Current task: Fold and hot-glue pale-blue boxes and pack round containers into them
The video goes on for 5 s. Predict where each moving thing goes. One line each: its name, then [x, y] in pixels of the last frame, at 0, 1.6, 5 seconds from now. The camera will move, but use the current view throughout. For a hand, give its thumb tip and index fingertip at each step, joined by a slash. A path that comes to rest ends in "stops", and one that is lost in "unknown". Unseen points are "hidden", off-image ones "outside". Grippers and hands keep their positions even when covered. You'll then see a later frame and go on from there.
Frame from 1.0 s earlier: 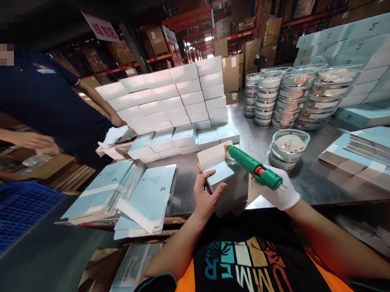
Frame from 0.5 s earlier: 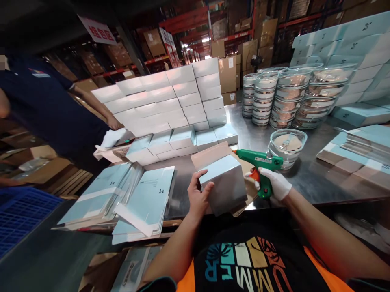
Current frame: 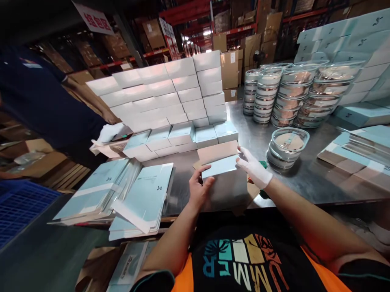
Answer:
pale-blue box: [222, 177] [201, 128] [201, 128]
pale-blue box: [144, 199] [150, 196] [217, 188]
left hand: [211, 175]/[208, 167] [150, 187]/[133, 185] [208, 178]/[198, 166]
right hand: [235, 157]/[233, 154] [215, 129]/[216, 127] unknown

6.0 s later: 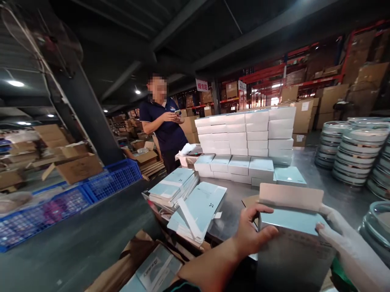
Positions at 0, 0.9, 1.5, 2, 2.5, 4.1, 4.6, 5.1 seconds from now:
green hot glue gun: [330, 244] [339, 255] [339, 255] [339, 255] hidden hidden [323, 238] [336, 247]
pale-blue box: [291, 242] [287, 212] [371, 220] [358, 213] [305, 244] [282, 232] [294, 240] [288, 235]
round clear-lidded container: [379, 223] hidden hidden hidden [325, 230] hidden hidden hidden
left hand: [279, 233]/[271, 213] [285, 219]/[283, 186] [371, 231]/outside [330, 227]/[314, 202] [285, 269]/[271, 231] [266, 217]/[258, 208] [287, 234]/[273, 218] [269, 217]/[262, 208]

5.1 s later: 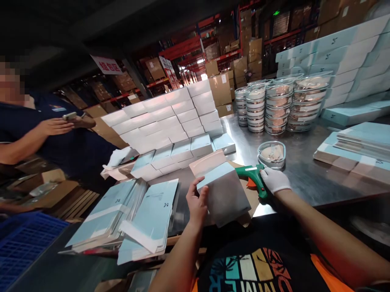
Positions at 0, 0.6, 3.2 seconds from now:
green hot glue gun: [254, 176] [248, 171] [248, 171]
pale-blue box: [222, 191] [226, 194] [216, 138]
pale-blue box: [151, 219] [151, 219] [157, 214]
left hand: [207, 185]/[204, 179] [214, 190]/[207, 181] [150, 208]/[139, 209]
right hand: [255, 168]/[256, 175] [235, 193]/[234, 176] [248, 182]/[246, 183]

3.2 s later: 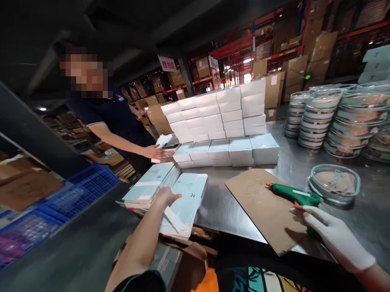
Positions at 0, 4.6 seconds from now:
right hand: [299, 210]/[293, 209] [295, 183]/[289, 182]

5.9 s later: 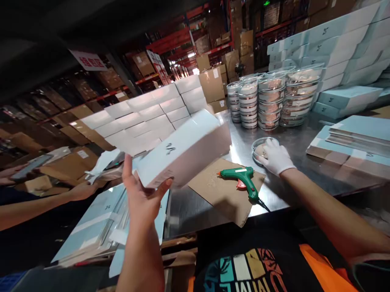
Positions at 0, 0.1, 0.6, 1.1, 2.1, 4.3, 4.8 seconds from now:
green hot glue gun: [243, 178] [243, 178] [243, 178] [243, 178] [243, 178] [250, 167] [245, 172]
pale-blue box: [190, 153] [187, 148] [223, 186] [217, 194] [200, 193] [213, 188] [217, 192]
round clear-lidded container: [264, 152] [266, 150] [247, 166] [214, 184] hidden hidden hidden
right hand: [253, 157]/[256, 153] [263, 154]/[268, 157] [265, 144]/[264, 144] [236, 188]/[236, 166] unknown

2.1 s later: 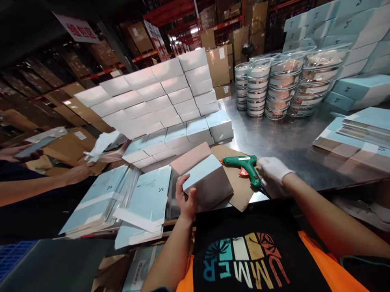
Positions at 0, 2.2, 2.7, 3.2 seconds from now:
green hot glue gun: [245, 166] [258, 155] [249, 160] hidden
pale-blue box: [204, 178] [219, 174] [221, 179] [227, 176]
left hand: [193, 188]/[188, 176] [213, 175]/[205, 168] [199, 169]/[198, 165] [208, 174]/[206, 166]

